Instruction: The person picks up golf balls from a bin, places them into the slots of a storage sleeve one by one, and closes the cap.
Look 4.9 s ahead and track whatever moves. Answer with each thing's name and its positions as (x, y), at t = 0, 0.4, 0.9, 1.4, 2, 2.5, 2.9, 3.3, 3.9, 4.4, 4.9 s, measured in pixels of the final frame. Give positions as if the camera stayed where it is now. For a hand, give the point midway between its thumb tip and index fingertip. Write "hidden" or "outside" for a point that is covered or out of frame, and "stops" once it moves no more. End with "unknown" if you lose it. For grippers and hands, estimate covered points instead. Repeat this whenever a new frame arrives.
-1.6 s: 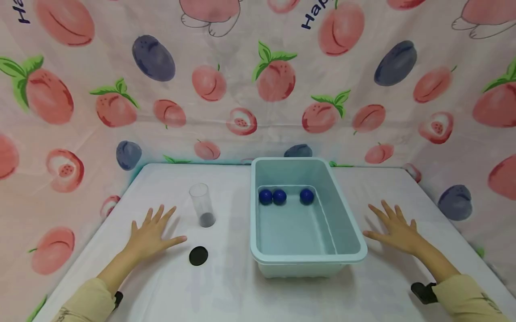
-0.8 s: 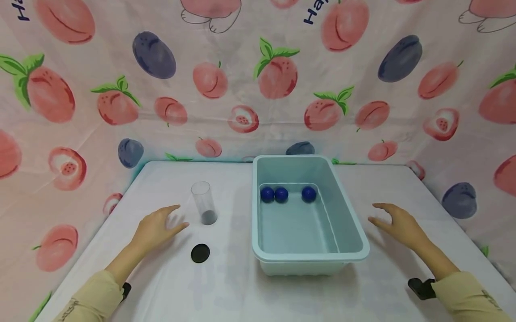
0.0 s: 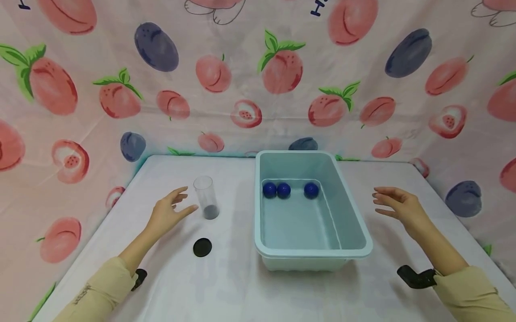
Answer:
left hand: (194, 196) (202, 190) (214, 186) (215, 189) stops
right hand: (375, 193) (376, 189) (374, 186) (367, 174) (350, 158) (329, 148) (312, 150) (305, 154) (292, 166) (286, 170) (285, 176)

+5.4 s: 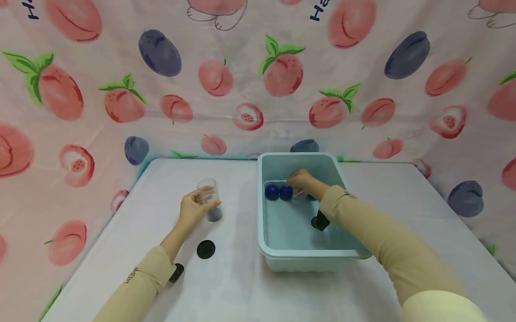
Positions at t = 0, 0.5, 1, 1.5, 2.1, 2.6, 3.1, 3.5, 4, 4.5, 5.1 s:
blue golf ball: (285, 192) (286, 194) (283, 201) (284, 197) (278, 191) (274, 183) (278, 170) (275, 164) (261, 163) (230, 202) (224, 203)
clear plastic tube sleeve: (210, 199) (210, 200) (210, 200) (211, 200) (212, 199) (215, 195) (223, 192) (231, 187) (240, 185) (238, 186) (231, 187)
left hand: (219, 195) (218, 196) (218, 196) (218, 196) (218, 193) (222, 189) (230, 184) (240, 181) (248, 178) (245, 179) (239, 179)
right hand: (289, 184) (288, 187) (285, 191) (286, 187) (278, 183) (273, 177) (280, 163) (277, 157) (262, 156) (264, 157) (276, 173)

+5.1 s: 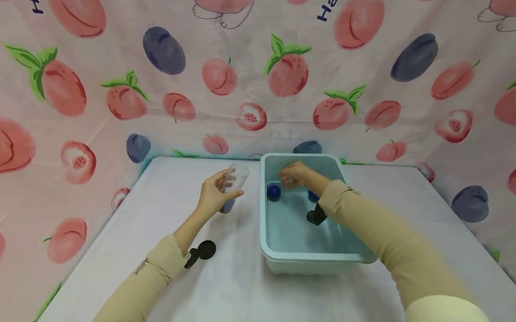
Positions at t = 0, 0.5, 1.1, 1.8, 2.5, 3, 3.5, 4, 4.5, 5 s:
blue golf ball: (227, 205) (227, 207) (227, 208) (229, 209) (230, 208) (231, 205) (232, 203) (237, 200) (236, 199) (230, 200)
blue golf ball: (273, 192) (273, 192) (274, 193) (275, 199) (278, 190) (278, 176) (279, 163) (272, 159) (248, 180) (240, 183)
clear plastic tube sleeve: (233, 188) (233, 190) (232, 191) (235, 192) (236, 191) (236, 189) (238, 186) (245, 183) (244, 183) (238, 183)
left hand: (241, 180) (240, 182) (240, 183) (242, 184) (244, 184) (245, 181) (246, 179) (253, 176) (251, 176) (245, 177)
right hand: (279, 174) (279, 182) (278, 186) (277, 192) (280, 183) (280, 169) (281, 156) (271, 153) (271, 153) (293, 155)

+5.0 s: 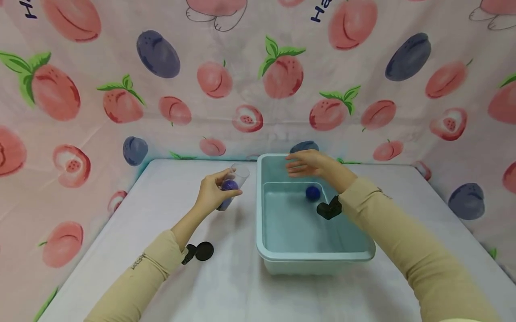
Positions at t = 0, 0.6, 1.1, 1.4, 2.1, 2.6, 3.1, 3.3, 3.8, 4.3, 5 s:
blue golf ball: (313, 193) (313, 193) (312, 193) (305, 195) (298, 199) (293, 192) (285, 179) (282, 174) (272, 167) (258, 161) (238, 173)
right hand: (289, 158) (306, 171) (307, 176) (302, 180) (298, 192) (292, 187) (287, 172) (284, 168) (275, 159) (263, 154) (255, 159)

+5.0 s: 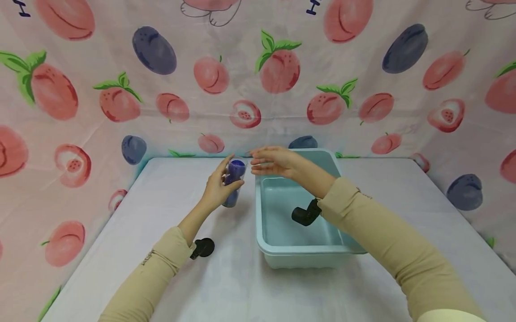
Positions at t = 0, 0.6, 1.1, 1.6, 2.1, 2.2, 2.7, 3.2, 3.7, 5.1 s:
blue golf ball: (230, 199) (219, 199) (209, 203) (198, 206) (186, 216) (184, 218) (186, 221) (189, 222) (190, 222) hidden
blue golf ball: (232, 182) (220, 182) (208, 188) (194, 193) (182, 205) (179, 207) (182, 210) (185, 211) (185, 212) hidden
blue golf ball: (236, 169) (221, 169) (207, 175) (190, 179) (175, 189) (173, 192) (177, 197) (180, 199) stops
clear plastic tube sleeve: (234, 182) (220, 182) (208, 187) (193, 190) (180, 201) (178, 203) (181, 208) stops
round black cap: (206, 247) (206, 247) (206, 247) (206, 247) (206, 247) (206, 247) (199, 249) (198, 249) (200, 242) (192, 213)
left hand: (241, 167) (226, 168) (213, 175) (198, 177) (182, 185) (181, 188) (184, 194) (187, 196) (188, 199) (188, 203)
right hand: (253, 154) (242, 166) (221, 191) (201, 223) (193, 240) (195, 239) (201, 249) (203, 248) (204, 243) (187, 208)

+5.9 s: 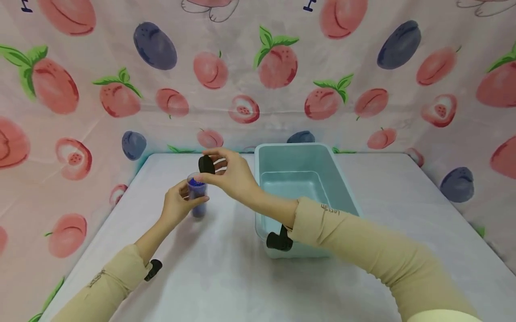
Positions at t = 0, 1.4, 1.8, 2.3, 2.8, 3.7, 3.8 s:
blue golf ball: (198, 210) (208, 198) (204, 200) (204, 205) (196, 201) (197, 209) (197, 209)
blue golf ball: (198, 198) (211, 180) (207, 183) (206, 187) (201, 192) (194, 200) (193, 200)
blue golf ball: (197, 185) (214, 167) (210, 174) (208, 179) (195, 186) (190, 190) (190, 190)
clear plastic tube sleeve: (198, 196) (211, 179) (207, 182) (206, 188) (195, 191) (193, 198) (192, 198)
round black cap: (206, 165) (216, 156) (213, 163) (210, 168) (194, 176) (186, 181) (186, 181)
left hand: (205, 189) (223, 170) (219, 174) (217, 179) (203, 182) (198, 188) (197, 188)
right hand: (201, 165) (213, 161) (211, 170) (208, 176) (201, 178) (192, 185) (193, 185)

